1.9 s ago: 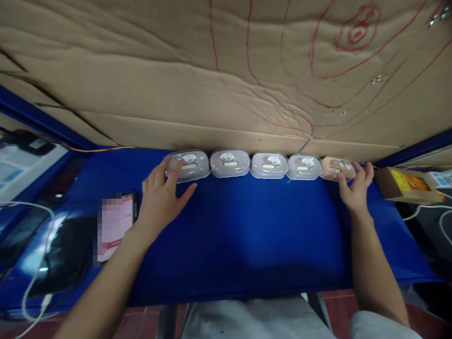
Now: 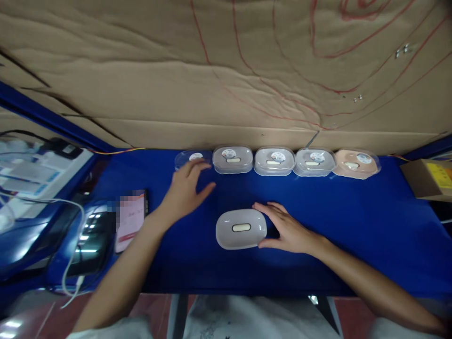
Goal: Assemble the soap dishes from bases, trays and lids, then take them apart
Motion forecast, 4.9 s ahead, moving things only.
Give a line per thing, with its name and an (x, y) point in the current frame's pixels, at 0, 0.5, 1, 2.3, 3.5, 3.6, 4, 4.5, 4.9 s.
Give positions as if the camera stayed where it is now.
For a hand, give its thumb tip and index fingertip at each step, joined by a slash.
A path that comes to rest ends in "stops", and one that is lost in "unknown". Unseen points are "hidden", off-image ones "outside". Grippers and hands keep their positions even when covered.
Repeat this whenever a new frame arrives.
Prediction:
clear lid with sticker: (232, 157) (232, 157) (232, 157) (232, 157) (244, 207) (249, 217) (241, 175) (224, 163) (225, 160)
gray slotted tray: (241, 229) (248, 235) (199, 193) (183, 183) stops
gray slotted tray: (232, 161) (232, 161) (232, 161) (232, 161) (243, 212) (247, 224) (246, 234) (250, 228) (256, 227)
cream soap dish base: (241, 228) (245, 232) (241, 234) (202, 210) (176, 218) stops
cream soap dish base: hidden hidden hidden hidden hidden hidden (242, 235) (246, 228) (254, 229)
left hand: (211, 185)/(213, 167) (243, 256)/(256, 215) (205, 207)/(205, 178) (217, 221)/(215, 196) (236, 229)/(237, 190) (241, 243)/(244, 196) (240, 259)/(250, 214) (242, 253)/(248, 208) (251, 254)/(249, 203)
right hand: (258, 248)/(253, 204) (259, 257)/(252, 206) (259, 243)/(252, 207) (260, 237)/(249, 214) (246, 228)/(237, 207) (255, 237)/(245, 215) (241, 191)/(238, 171) (231, 183)/(225, 160) (261, 254)/(251, 217)

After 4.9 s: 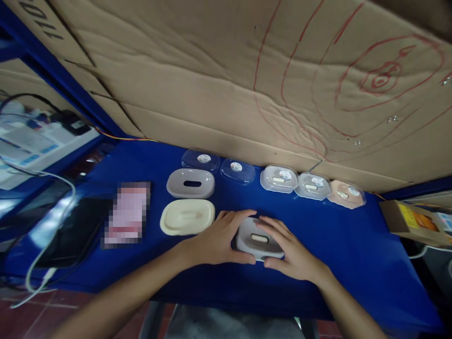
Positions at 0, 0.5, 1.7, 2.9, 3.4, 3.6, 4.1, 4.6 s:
clear lid with sticker: (279, 177) (279, 177) (279, 177) (281, 223) (280, 198) (272, 184) (272, 179) (272, 179)
gray slotted tray: (260, 238) (259, 233) (232, 192) stops
gray slotted tray: (279, 180) (279, 180) (279, 180) (280, 226) (285, 271) (282, 270) (279, 261) (283, 268)
cream soap dish base: (259, 239) (259, 234) (238, 232) (231, 225) stops
cream soap dish base: hidden hidden hidden hidden (284, 269) (281, 268) (277, 260) (283, 267)
left hand: (253, 265)/(256, 213) (252, 255)/(254, 208) (245, 249)/(249, 238) (258, 273)/(261, 263) (266, 284)/(272, 275) (263, 283)/(268, 273) (264, 282)/(267, 272) (272, 301)/(281, 251)
right hand: (261, 266)/(255, 227) (262, 255)/(256, 226) (230, 207)/(229, 188) (279, 245)/(277, 215) (276, 211)/(275, 189) (268, 195)/(265, 176) (282, 260)/(271, 225) (282, 298)/(279, 257)

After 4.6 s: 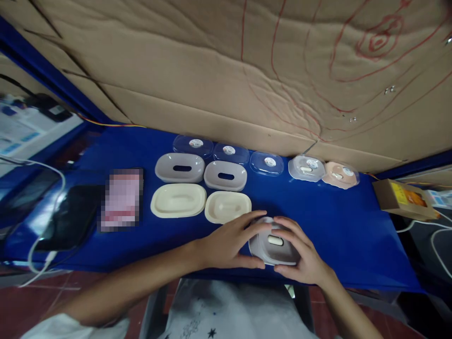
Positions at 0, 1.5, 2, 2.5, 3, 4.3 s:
clear lid with sticker: (307, 167) (307, 167) (305, 177) (315, 194) (310, 173) (302, 167)
gray slotted tray: (275, 242) (265, 184) stops
gray slotted tray: (306, 169) (306, 169) (303, 180) (307, 194) (275, 226) (275, 220)
cream soap dish base: (275, 241) (276, 215) (270, 208) stops
left hand: (265, 271)/(273, 227) (257, 235)/(263, 216) (254, 230)/(262, 213) (270, 244)/(267, 198) (276, 260)/(268, 204) (273, 252)/(260, 195)
right hand: (274, 269)/(272, 234) (264, 197)/(262, 176) (299, 191)/(302, 169) (305, 212)/(311, 178) (304, 189)/(310, 162) (287, 243)/(277, 198)

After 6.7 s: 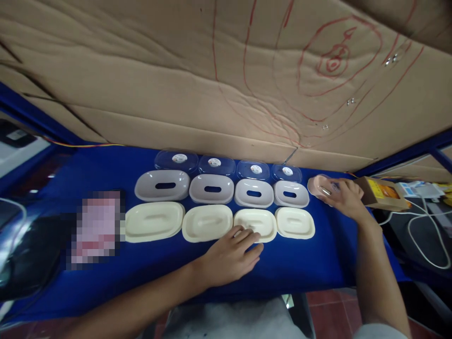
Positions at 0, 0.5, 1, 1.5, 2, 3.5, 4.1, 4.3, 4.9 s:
clear lid with sticker: (327, 186) (340, 210) (321, 185) (315, 179) stops
peach slotted tray: (323, 188) (326, 208) (264, 241) (263, 243) (261, 233) (324, 201) stops
cream soap dish base: hidden hidden (264, 239) (264, 240) (263, 230) (266, 239) (286, 240) (335, 231) (332, 230)
left hand: (257, 256)/(261, 248) (265, 272)/(266, 228) (265, 283)/(255, 220) (264, 279)/(258, 222) (262, 269)/(249, 207) (262, 283)/(262, 219) (265, 279)/(264, 220) (258, 268)/(272, 236) (259, 267)/(274, 259)
right hand: (319, 195)/(327, 182) (323, 220)/(338, 199) (310, 199)/(318, 175) (310, 187)/(312, 174) (273, 269)/(264, 212) (321, 213)/(324, 191) (290, 264)/(290, 222) (328, 245)/(338, 223) (331, 244)/(329, 227)

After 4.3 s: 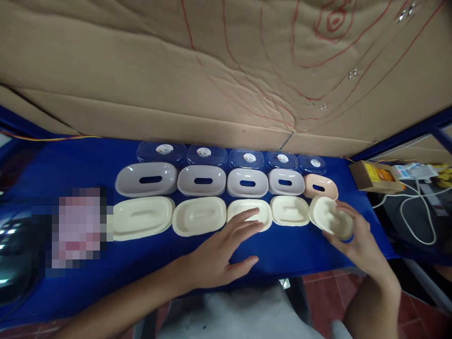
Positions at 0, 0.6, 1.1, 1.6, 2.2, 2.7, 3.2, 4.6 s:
gray slotted tray: (147, 179) (147, 179) (147, 179) (150, 179) (134, 183) (146, 217) (146, 216) (148, 199)
left hand: (253, 259)/(265, 227) (255, 257)/(269, 249) (250, 252)/(262, 250) (166, 192)/(158, 160) (157, 194)/(141, 161) (165, 227)/(152, 202) (163, 226)/(152, 204) (165, 167)/(157, 147)
right hand: (324, 231)/(334, 209) (327, 229)/(325, 213) (331, 227)/(323, 215) (287, 221)/(276, 218) (255, 239)/(241, 241) (241, 244)/(223, 239) (230, 254)/(221, 229) (232, 252)/(224, 231)

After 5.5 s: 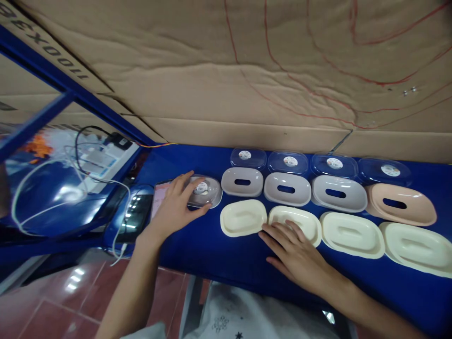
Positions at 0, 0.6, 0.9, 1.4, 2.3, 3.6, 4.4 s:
clear lid with sticker: (201, 189) (199, 193) (200, 190) (200, 189) (204, 153) stops
gray slotted tray: (201, 193) (199, 195) (200, 192) (200, 192) (204, 156) stops
gray slotted tray: (242, 182) (242, 182) (242, 182) (242, 182) (242, 182) (243, 182) (238, 214)
left hand: (209, 203)/(205, 180) (206, 204)/(200, 182) (206, 203)/(199, 180) (209, 204)/(200, 175) (225, 174)/(219, 151) (240, 198)/(241, 173) (236, 235)/(237, 202)
right hand: (267, 256)/(259, 234) (267, 255)/(259, 234) (268, 254)/(259, 234) (267, 255)/(259, 234) (269, 254)/(259, 234) (271, 251)/(258, 238) (275, 244)/(263, 230)

